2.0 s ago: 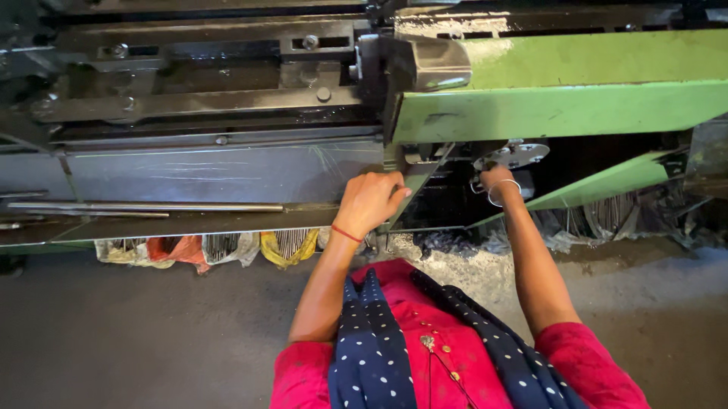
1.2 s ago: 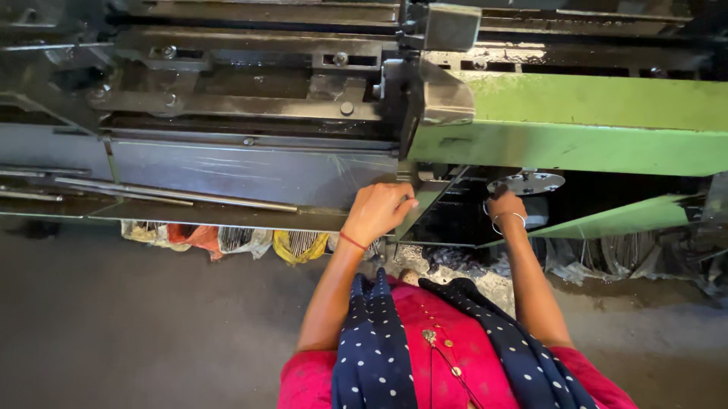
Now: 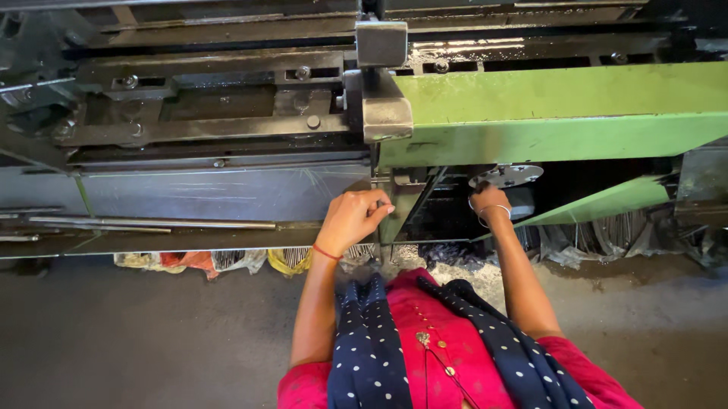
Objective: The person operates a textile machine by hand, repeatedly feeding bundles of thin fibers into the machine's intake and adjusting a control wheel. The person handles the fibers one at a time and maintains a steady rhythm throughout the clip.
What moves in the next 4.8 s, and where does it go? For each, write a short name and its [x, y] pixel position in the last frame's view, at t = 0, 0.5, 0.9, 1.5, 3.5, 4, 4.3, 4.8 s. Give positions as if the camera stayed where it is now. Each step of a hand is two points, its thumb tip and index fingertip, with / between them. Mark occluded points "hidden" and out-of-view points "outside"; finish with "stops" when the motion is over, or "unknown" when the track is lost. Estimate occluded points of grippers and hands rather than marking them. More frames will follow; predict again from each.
left hand: [391, 207]/[384, 206] [392, 209]/[385, 207] [392, 210]/[385, 207] [394, 208]/[390, 206] [409, 203]/[402, 201] [424, 210]/[420, 208] stops

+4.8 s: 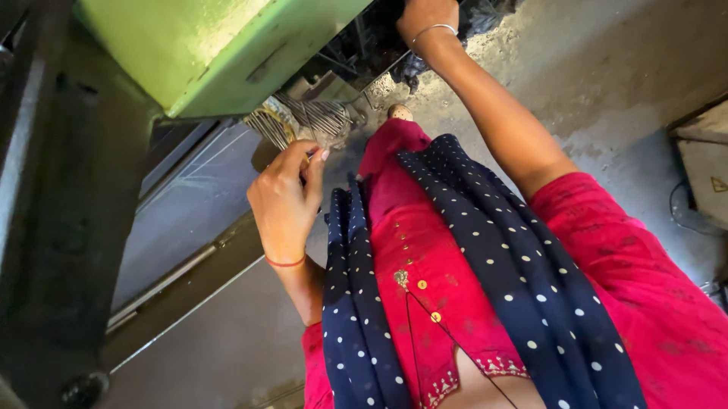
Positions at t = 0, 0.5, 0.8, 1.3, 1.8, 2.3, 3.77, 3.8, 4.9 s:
left hand: [323, 152]/[314, 152] [326, 151]/[318, 151] [324, 152]/[316, 153] [324, 153]/[314, 154] [323, 151]/[313, 154] [324, 156]/[314, 156] [315, 162]/[305, 164] [315, 162]/[306, 165] [309, 162]/[298, 164]
right hand: [407, 13]/[410, 9] [411, 11]/[412, 3] [414, 17]/[417, 10] [414, 15]/[412, 3] [413, 14]/[410, 2] [416, 18]/[413, 3] [411, 2]/outside [411, 3]/outside [406, 5]/outside

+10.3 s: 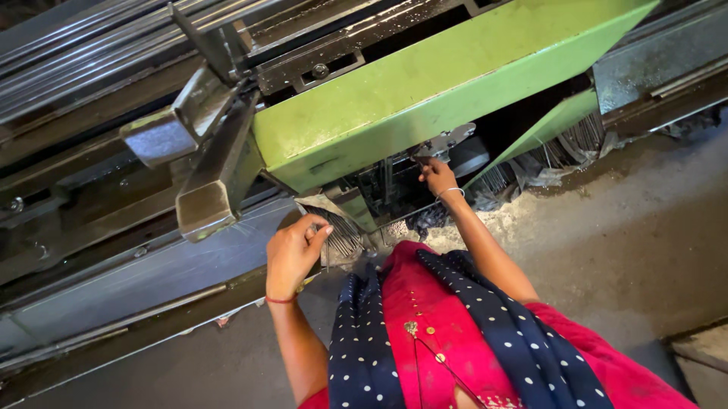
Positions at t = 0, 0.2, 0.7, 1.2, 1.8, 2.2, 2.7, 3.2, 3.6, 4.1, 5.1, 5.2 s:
round metal control wheel with holes: [445, 141] [445, 140] [444, 141] [444, 141] [450, 144] [449, 143] [449, 144] [450, 147] [455, 150] [452, 149] [445, 160] [444, 164]
left hand: [329, 229]/[324, 227] [329, 229]/[323, 228] [328, 231]/[320, 230] [328, 231]/[320, 229] [330, 233]/[322, 231] [315, 247]/[310, 241] [321, 265]/[318, 261] [317, 266]/[314, 263] [315, 269]/[311, 266] [302, 280]/[297, 279] [395, 226]/[402, 221] [393, 225]/[401, 222]
right hand: [425, 165]/[420, 159] [424, 166]/[419, 161] [421, 163]/[419, 167] [426, 169]/[418, 163] [424, 171]/[424, 165] [426, 173]/[427, 166] [422, 174]/[428, 168] [422, 176]/[427, 169] [430, 180]/[439, 176] [426, 177]/[435, 173] [433, 180]/[434, 171] [431, 181]/[433, 173]

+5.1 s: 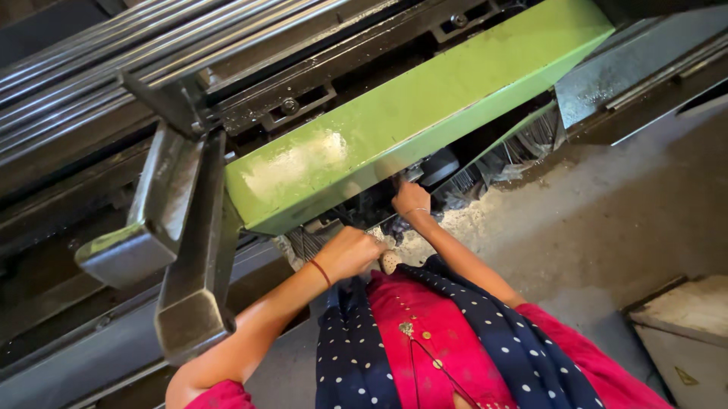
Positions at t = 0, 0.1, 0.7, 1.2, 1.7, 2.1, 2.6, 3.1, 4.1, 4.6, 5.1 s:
round metal control wheel with holes: [409, 172] [409, 175] [408, 170] [406, 171] [407, 158] [406, 164] [396, 166] [399, 166] [394, 166] [393, 164] [399, 165]
left hand: [369, 255]/[375, 249] [367, 254]/[375, 249] [364, 256]/[362, 254] [365, 258]/[366, 255] [368, 267]/[368, 257] [354, 262]/[355, 245] [361, 257]/[362, 242] [358, 254]/[357, 238] [369, 255]/[372, 249] [354, 248]/[363, 238] [360, 255]/[362, 244]
right hand: [400, 193]/[400, 183] [399, 194]/[399, 185] [396, 191]/[397, 185] [395, 192]/[397, 188] [389, 192]/[393, 189] [386, 200]/[389, 198] [415, 182]/[416, 178] [418, 174]/[416, 177] [411, 185]/[402, 182] [406, 186]/[399, 189] [403, 188]/[396, 179]

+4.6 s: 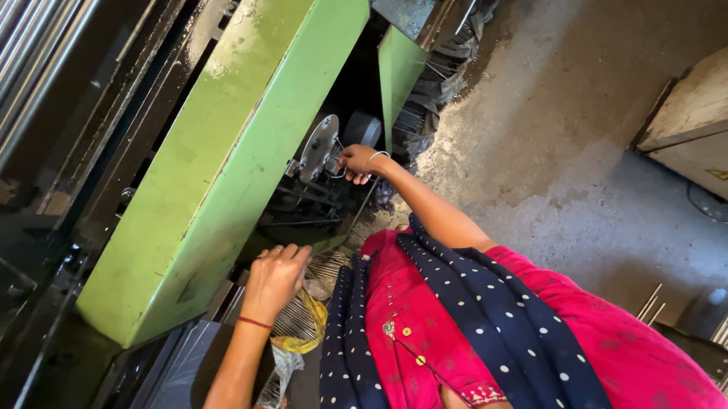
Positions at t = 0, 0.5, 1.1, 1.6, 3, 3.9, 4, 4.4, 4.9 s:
round metal control wheel with holes: [318, 148] [323, 145] [323, 141] [325, 137] [336, 130] [329, 133] [331, 132] [327, 131] [331, 135]
left hand: [302, 264]/[305, 249] [312, 266]/[309, 255] [314, 270]/[310, 258] [316, 270]/[312, 258] [321, 268]/[313, 259] [319, 274]/[315, 256] [318, 274]/[315, 256] [317, 275]/[313, 257] [313, 285]/[314, 260]
right hand: [343, 160]/[340, 166] [340, 165]/[330, 159] [334, 173]/[328, 168] [332, 169]/[329, 164] stops

